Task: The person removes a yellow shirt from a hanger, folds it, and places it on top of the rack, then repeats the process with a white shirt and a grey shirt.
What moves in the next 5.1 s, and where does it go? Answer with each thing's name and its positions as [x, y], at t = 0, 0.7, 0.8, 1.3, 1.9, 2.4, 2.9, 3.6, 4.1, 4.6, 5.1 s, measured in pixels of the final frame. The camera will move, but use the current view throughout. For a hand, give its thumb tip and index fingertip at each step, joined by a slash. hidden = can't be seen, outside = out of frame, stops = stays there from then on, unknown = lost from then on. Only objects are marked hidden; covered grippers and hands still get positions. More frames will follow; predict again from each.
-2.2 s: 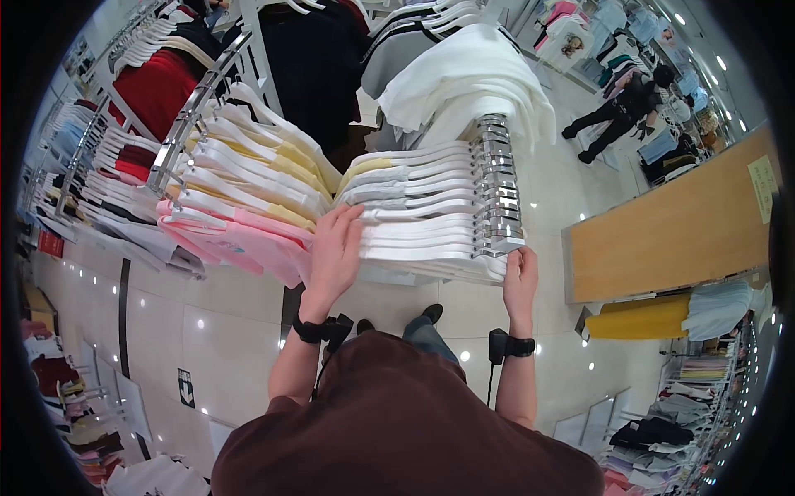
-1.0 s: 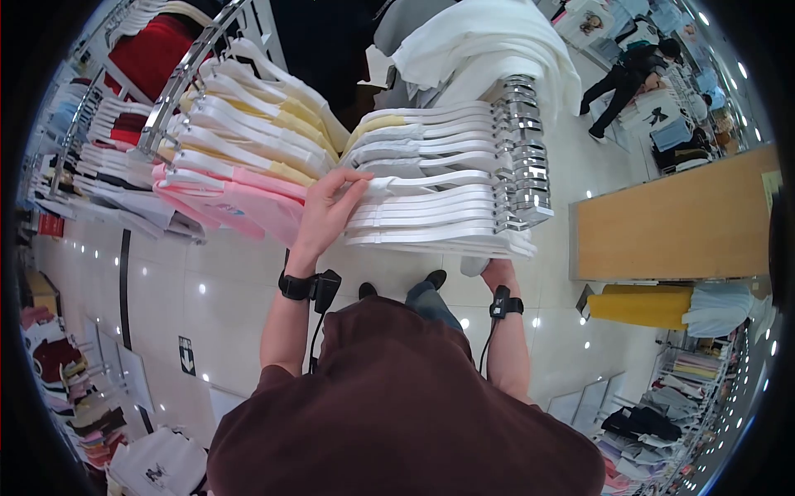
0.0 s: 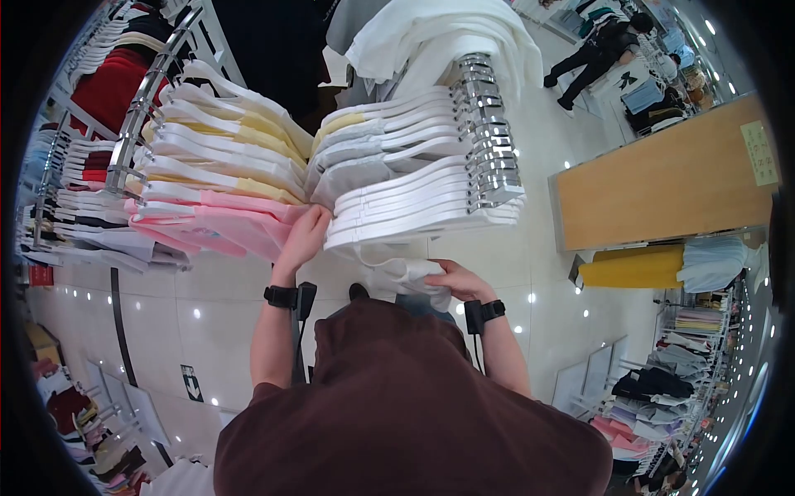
white shirt: [404, 273] [395, 294] [394, 304] [403, 315] [488, 299] [508, 309] [507, 340] [504, 341] [498, 340] [492, 330] [487, 327]
left hand: [326, 214]/[328, 220] [339, 319]/[339, 308] [339, 333]/[340, 315] [363, 324]/[364, 319] [480, 311]/[478, 297] [506, 348]/[515, 313] [495, 354]/[505, 321] [493, 354]/[488, 336] [485, 344]/[485, 333] [478, 337]/[481, 325] [464, 337]/[473, 312]
right hand: [429, 269]/[418, 264] [471, 283]/[455, 280] [479, 291]/[462, 284] [442, 325]/[435, 321] [486, 305]/[469, 305] [498, 329]/[487, 310] [507, 353]/[501, 340] [518, 335]/[509, 324] [502, 343]/[498, 328] [502, 331]/[494, 322] [502, 332]/[493, 321]

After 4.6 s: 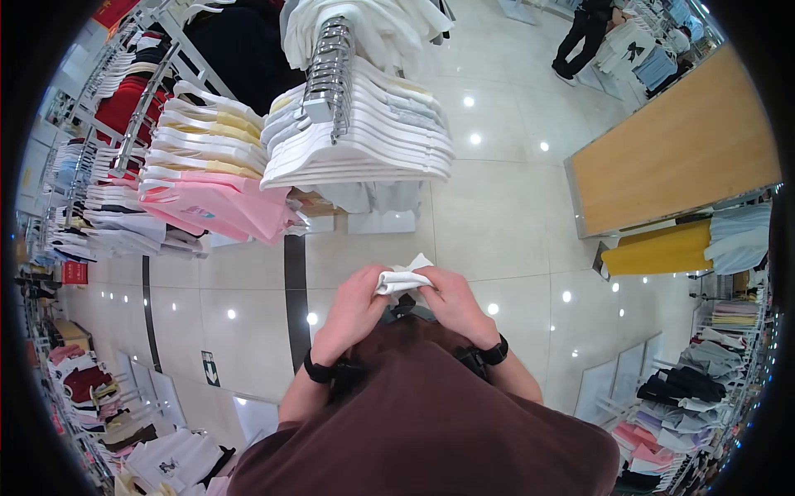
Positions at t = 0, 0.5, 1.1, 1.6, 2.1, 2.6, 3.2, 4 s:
white shirt: [402, 280] [403, 279] [402, 278] [399, 283] [395, 274] [401, 269] [452, 243] [448, 243]
left hand: [387, 287]/[391, 274] [381, 290]/[394, 264] [392, 289]/[400, 266] [389, 280]/[387, 264] [383, 273]/[388, 255] [410, 274]/[400, 232] [423, 312]/[426, 278] [386, 268]/[384, 245]
right hand: [421, 284]/[411, 274] [422, 286]/[411, 273] [428, 286]/[408, 265] [419, 284]/[405, 271] [402, 294]/[405, 268] [396, 290]/[397, 255] [459, 247]/[446, 227] [488, 226]/[475, 210]

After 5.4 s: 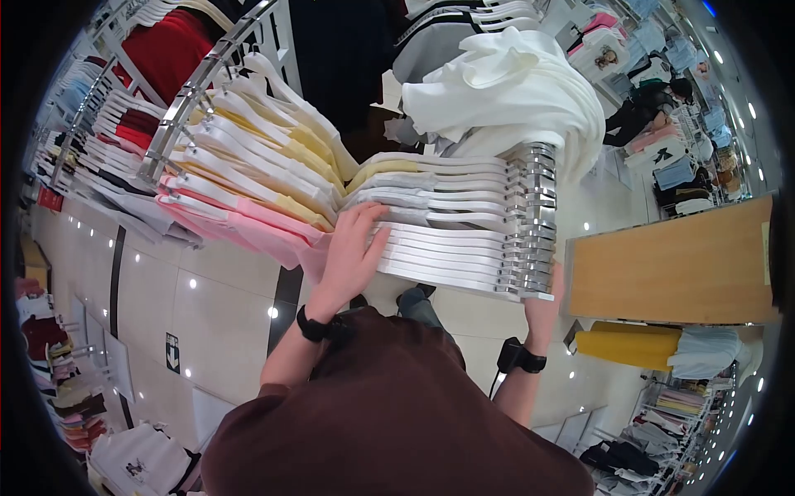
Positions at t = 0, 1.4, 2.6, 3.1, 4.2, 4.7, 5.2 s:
light grey shirt: [404, 216] [401, 235] [402, 311] [401, 303] [386, 304] [385, 316] [521, 368]
left hand: [382, 230]/[380, 209] [391, 220]/[386, 224] [378, 312]/[373, 316] [398, 341]/[413, 312] [381, 322]/[377, 317] [383, 317]/[390, 294] [348, 274]/[356, 265]
right hand: [537, 263]/[537, 259] [496, 287]/[489, 281] [432, 325]/[433, 333] [401, 321]/[401, 306] [413, 315]/[424, 304] [386, 349]/[377, 329] [647, 329]/[652, 300]

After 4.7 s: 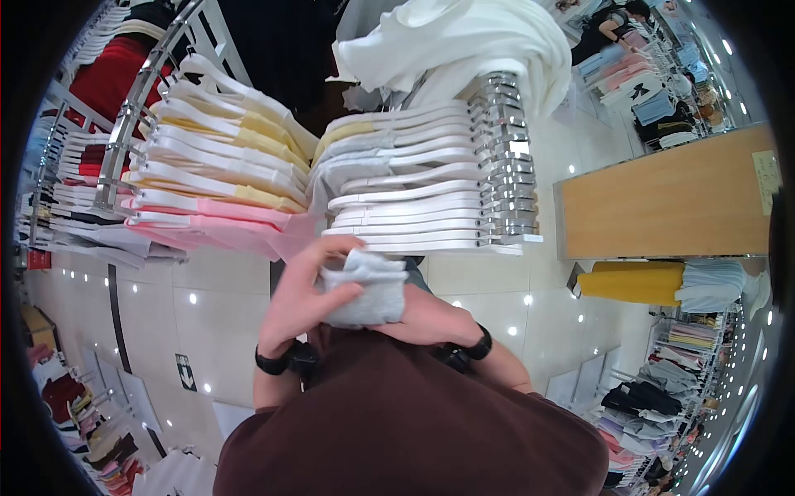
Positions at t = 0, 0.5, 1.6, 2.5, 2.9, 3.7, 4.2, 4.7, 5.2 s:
light grey shirt: [366, 289] [519, 324] [457, 1] outside stops
light grey shirt: [352, 174] [352, 174] [352, 174] [352, 174] [353, 190] [378, 192] [386, 193] [410, 265] [389, 285]
left hand: [359, 291]/[363, 265] [317, 252]/[324, 241] [325, 247]/[326, 232] [336, 202]/[338, 195] [337, 202]/[340, 193] [354, 196]/[357, 190] [356, 191]/[356, 190] [329, 219]/[331, 228] [337, 290]/[341, 294]
right hand: [374, 324]/[361, 305] [655, 264]/[655, 231] [548, 73]/[565, 39] [522, 203]/[522, 192] [523, 203]/[517, 200] [510, 218]/[496, 213] [490, 224]/[477, 217] [444, 248]/[438, 241] [442, 330]/[434, 322]

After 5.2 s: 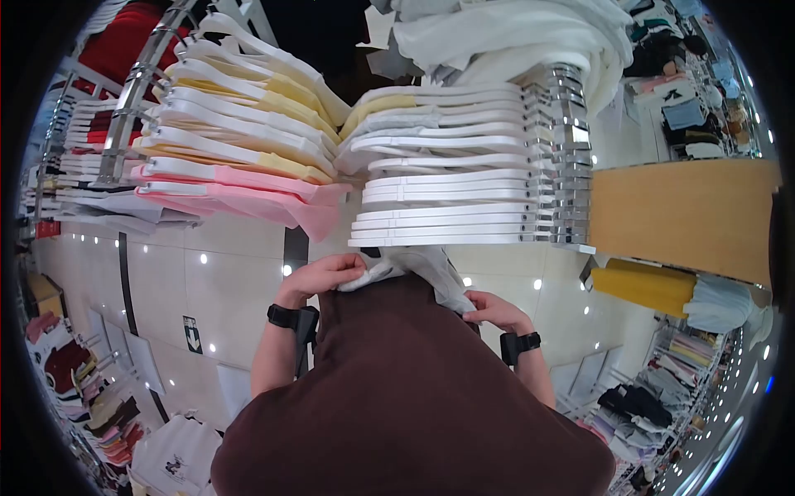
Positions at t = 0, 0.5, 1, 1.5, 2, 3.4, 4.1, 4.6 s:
light grey shirt: [416, 267] [440, 265] [507, 265] [544, 283] [560, 294] [552, 305] [556, 297] [558, 306]
left hand: [362, 268]/[365, 272] [396, 272]/[393, 264] [463, 279]/[455, 274] [508, 295]/[502, 291] [529, 303]/[524, 296] [517, 309]/[514, 296] [524, 353]/[537, 306] [520, 325]/[518, 304]
right hand: [463, 317]/[456, 306] [468, 286]/[458, 287] [511, 282]/[498, 282] [537, 298]/[522, 297] [551, 307]/[533, 302] [551, 311]/[531, 306] [535, 328]/[535, 305] [554, 320]/[548, 308]

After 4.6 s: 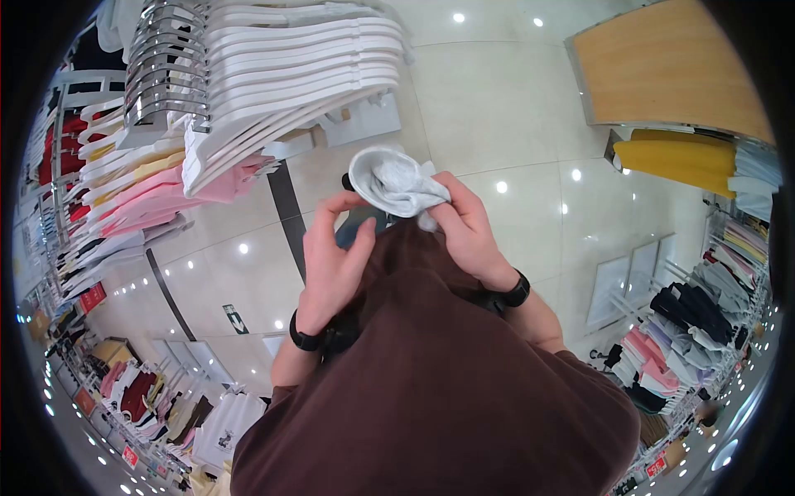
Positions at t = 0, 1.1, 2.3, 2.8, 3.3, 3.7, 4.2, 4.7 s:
light grey shirt: [395, 184] [390, 228] [404, 246] [415, 252] [392, 263] [383, 286] [390, 270] [391, 192]
left hand: [370, 226]/[356, 197] [392, 248]/[376, 186] [386, 296]/[392, 278] [413, 319]/[425, 300] [388, 342]/[399, 323] [373, 256]/[388, 243] [396, 253]/[408, 230] [370, 227]/[386, 210]
right hand: [428, 207]/[411, 191] [428, 232]/[398, 220] [472, 251]/[460, 237] [487, 241]/[464, 229] [398, 267]/[389, 258] [409, 307]/[396, 289] [423, 259]/[399, 239] [416, 191]/[403, 197]

